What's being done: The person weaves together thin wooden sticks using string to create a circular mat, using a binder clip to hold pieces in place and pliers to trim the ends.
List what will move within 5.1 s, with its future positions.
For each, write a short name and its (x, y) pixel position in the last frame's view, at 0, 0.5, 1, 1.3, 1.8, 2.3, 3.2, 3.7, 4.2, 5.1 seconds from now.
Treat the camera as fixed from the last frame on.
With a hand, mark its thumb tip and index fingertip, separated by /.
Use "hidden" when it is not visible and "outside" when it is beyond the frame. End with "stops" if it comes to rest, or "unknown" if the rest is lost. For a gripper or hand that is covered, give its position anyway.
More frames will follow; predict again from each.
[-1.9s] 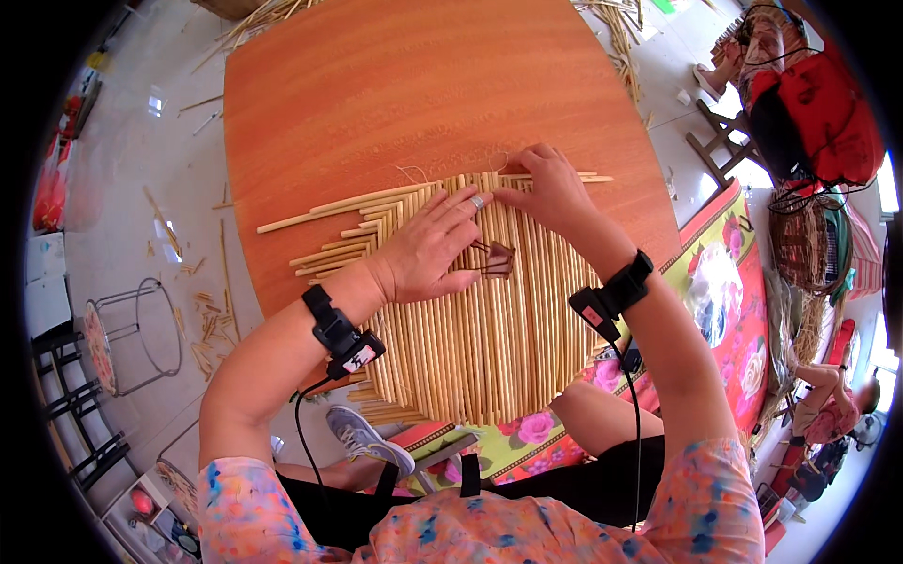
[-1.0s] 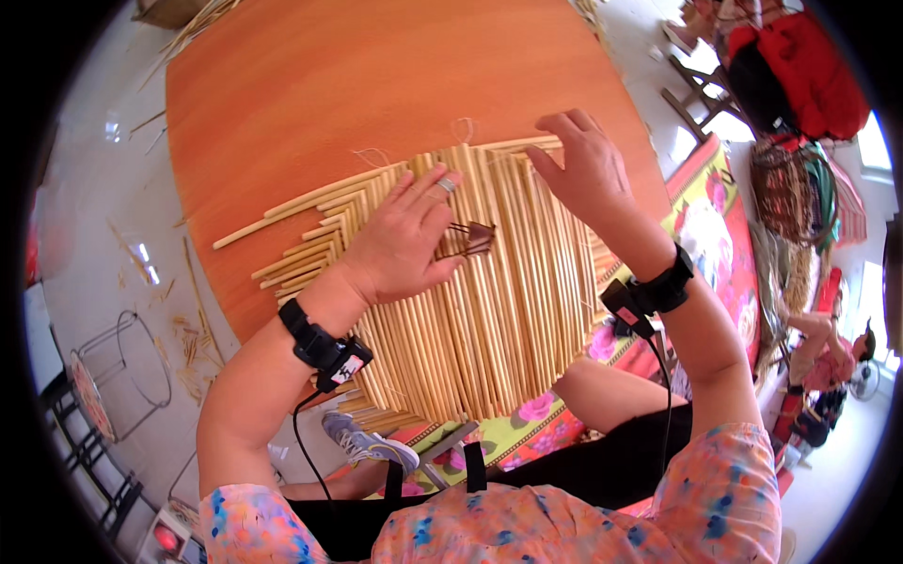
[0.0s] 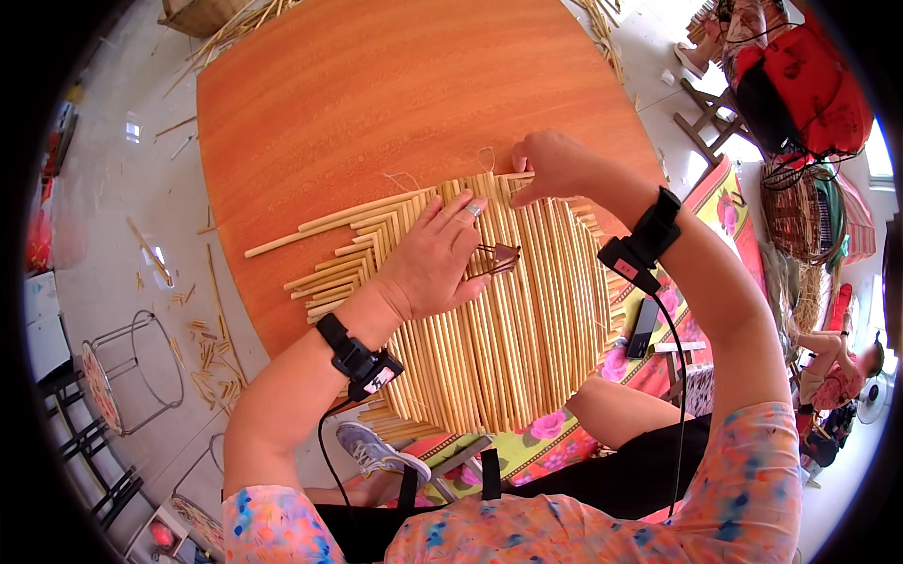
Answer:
metal binder clip: (504, 258) (504, 262) (502, 261) (495, 258) (483, 208) (499, 155) (497, 146) (448, 150) (456, 178) (454, 192)
left hand: (479, 278)/(471, 237) (480, 283)/(470, 247) (477, 275)/(471, 235) (474, 270)/(463, 237) (466, 230)/(448, 187) (488, 151)/(474, 166) (482, 139)/(485, 165) (427, 130)/(398, 120) (438, 160)/(414, 140) (334, 267)/(329, 196)
right hand: (520, 205)/(526, 174) (519, 219)/(525, 184) (505, 225)/(505, 187) (497, 225)/(496, 185) (513, 227)/(514, 183) (513, 229)/(514, 181) (515, 231)/(509, 179) (511, 238)/(504, 187) (504, 234)/(508, 191) (489, 198)/(491, 153)

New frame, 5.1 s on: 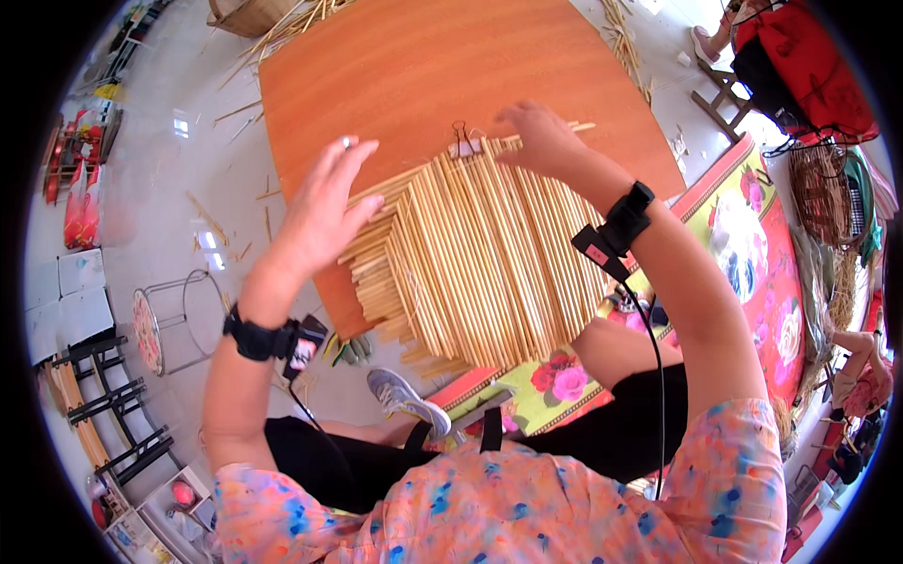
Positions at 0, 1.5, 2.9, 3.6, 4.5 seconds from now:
round mat of thin wooden sticks: (487, 257) (477, 247) (461, 239) stops
left hand: (372, 193)/(370, 143) (420, 314)/(423, 305) (483, 271)/(472, 220) (489, 277)/(478, 230) (500, 281)/(502, 235)
right hand: (500, 156)/(502, 121) (522, 295)/(513, 289) (503, 301)/(488, 292) (509, 295)/(490, 289) (514, 293)/(497, 281)

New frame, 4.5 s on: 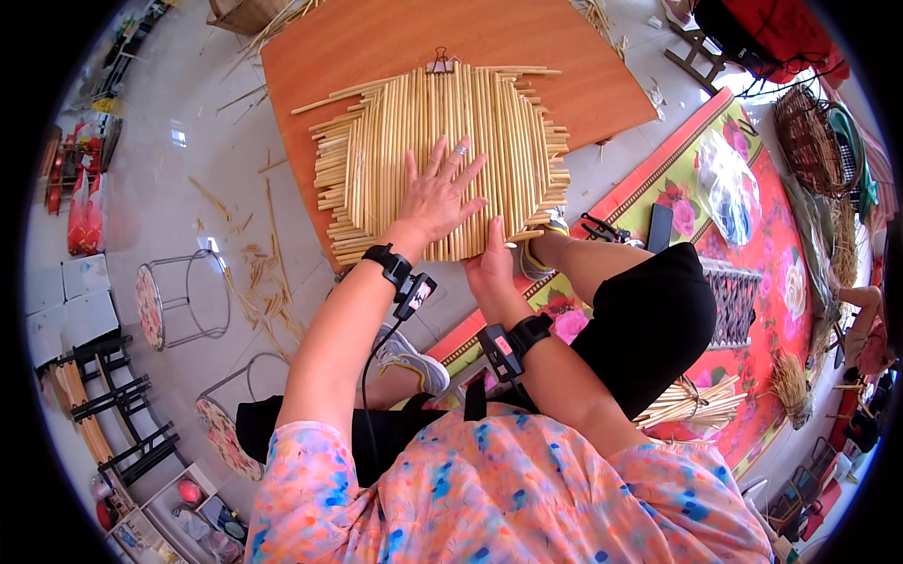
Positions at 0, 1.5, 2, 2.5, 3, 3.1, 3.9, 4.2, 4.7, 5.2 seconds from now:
round mat of thin wooden sticks: (444, 158) (434, 166) (435, 164) (436, 173) (428, 185) (432, 185) (434, 181) (411, 189) stops
needle with white string: hidden hidden hidden (395, 285) (395, 285) (398, 289) (405, 289) (397, 304) (404, 327) (369, 386)
left hand: (483, 202)/(481, 158) (409, 191)/(383, 152) (366, 297)/(366, 290) (437, 302)/(437, 300) (418, 299)/(419, 296) (413, 303)/(413, 299) (438, 303)/(434, 303) (423, 310)/(421, 307) (426, 310)/(420, 309) (380, 360)/(362, 345)
right hand: (499, 218)/(482, 212) (509, 208)/(492, 203) (516, 197)/(508, 195) (526, 204)/(510, 202) (522, 209)/(502, 209) (525, 207)/(506, 207) (533, 209)/(507, 214) (463, 264)/(461, 273) (431, 301)/(434, 301) (432, 312)/(431, 315)

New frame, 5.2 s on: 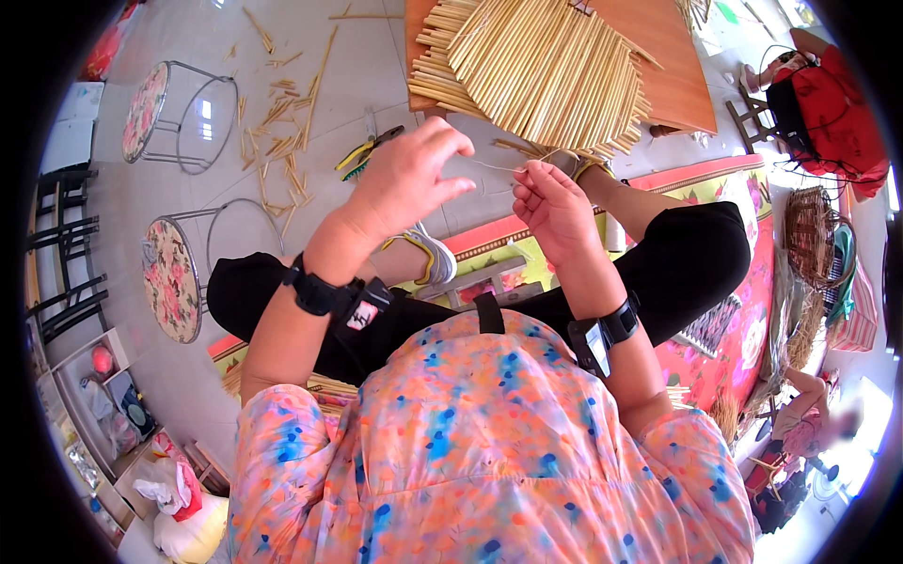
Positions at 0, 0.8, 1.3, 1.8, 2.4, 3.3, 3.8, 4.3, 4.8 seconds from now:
needle with white string: (508, 168) (529, 196) (463, 174) (381, 193) (422, 132) hidden hidden hidden hidden
left hand: (466, 183)/(463, 154) (508, 165)/(497, 173) (397, 92)/(407, 114) (377, 166)/(386, 165) (425, 161)/(425, 174) (489, 154)/(493, 149) (485, 141)/(481, 124) (484, 152)/(477, 130) (476, 134)/(477, 122)
right hand: (536, 162)/(529, 166) (535, 200)/(534, 206) (571, 234)/(570, 215) (593, 112)/(599, 83) (503, 85)/(501, 53) (512, 97)/(501, 67) (512, 104)/(500, 73) unknown

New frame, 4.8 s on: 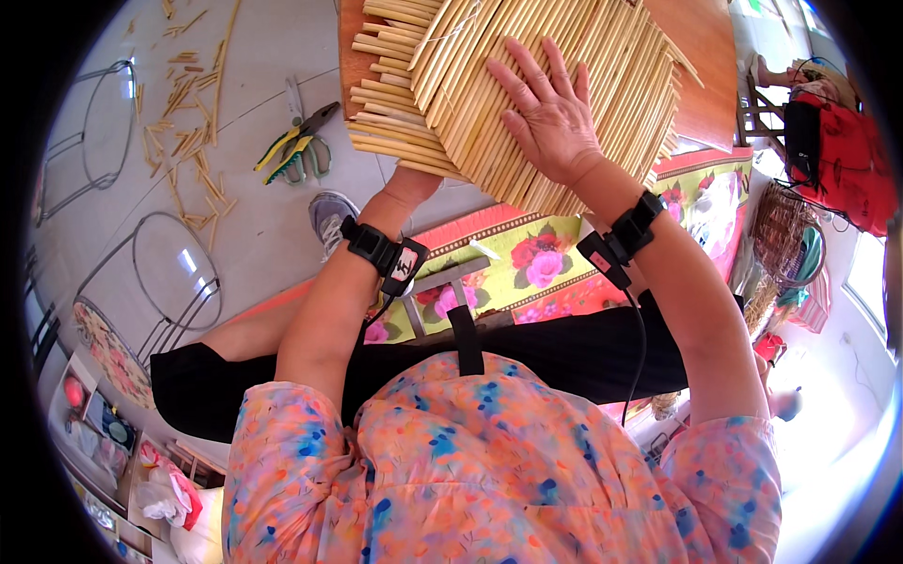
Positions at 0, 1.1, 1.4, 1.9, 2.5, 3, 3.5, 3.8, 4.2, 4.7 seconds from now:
left hand: (442, 125)/(443, 99) (446, 118)/(459, 92) (473, 143)/(466, 97) (457, 142)/(448, 101) (449, 150)/(447, 112) (460, 144)/(452, 105) unknown

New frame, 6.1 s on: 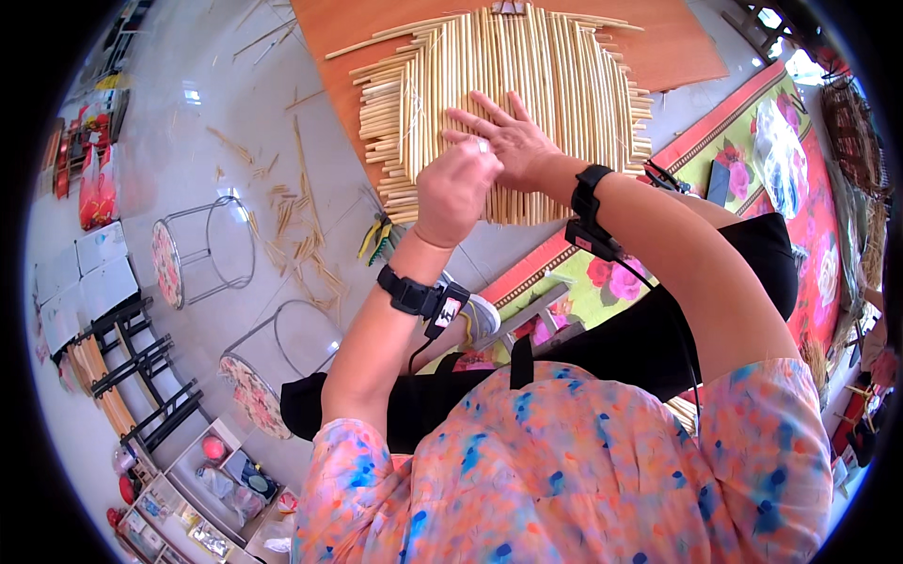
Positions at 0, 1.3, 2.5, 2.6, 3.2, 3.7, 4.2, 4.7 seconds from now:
needle with white string: (480, 149) (440, 156) (409, 171) (381, 176) (325, 263) (370, 287) (457, 201) (440, 132)
left hand: (497, 160)/(491, 161) (459, 179)/(454, 181) (356, 130)/(363, 134) (328, 132)/(334, 135) (236, 227)/(251, 207) (328, 222)/(342, 198) (491, 71)/(495, 51) (493, 168)/(491, 160)
right hand: (482, 169)/(447, 134) (469, 163)/(446, 132) (469, 163)/(447, 130) (468, 163)/(447, 129) (469, 165)/(448, 130) (493, 218)/(495, 200) (529, 201)/(527, 202) (518, 198)/(516, 187)

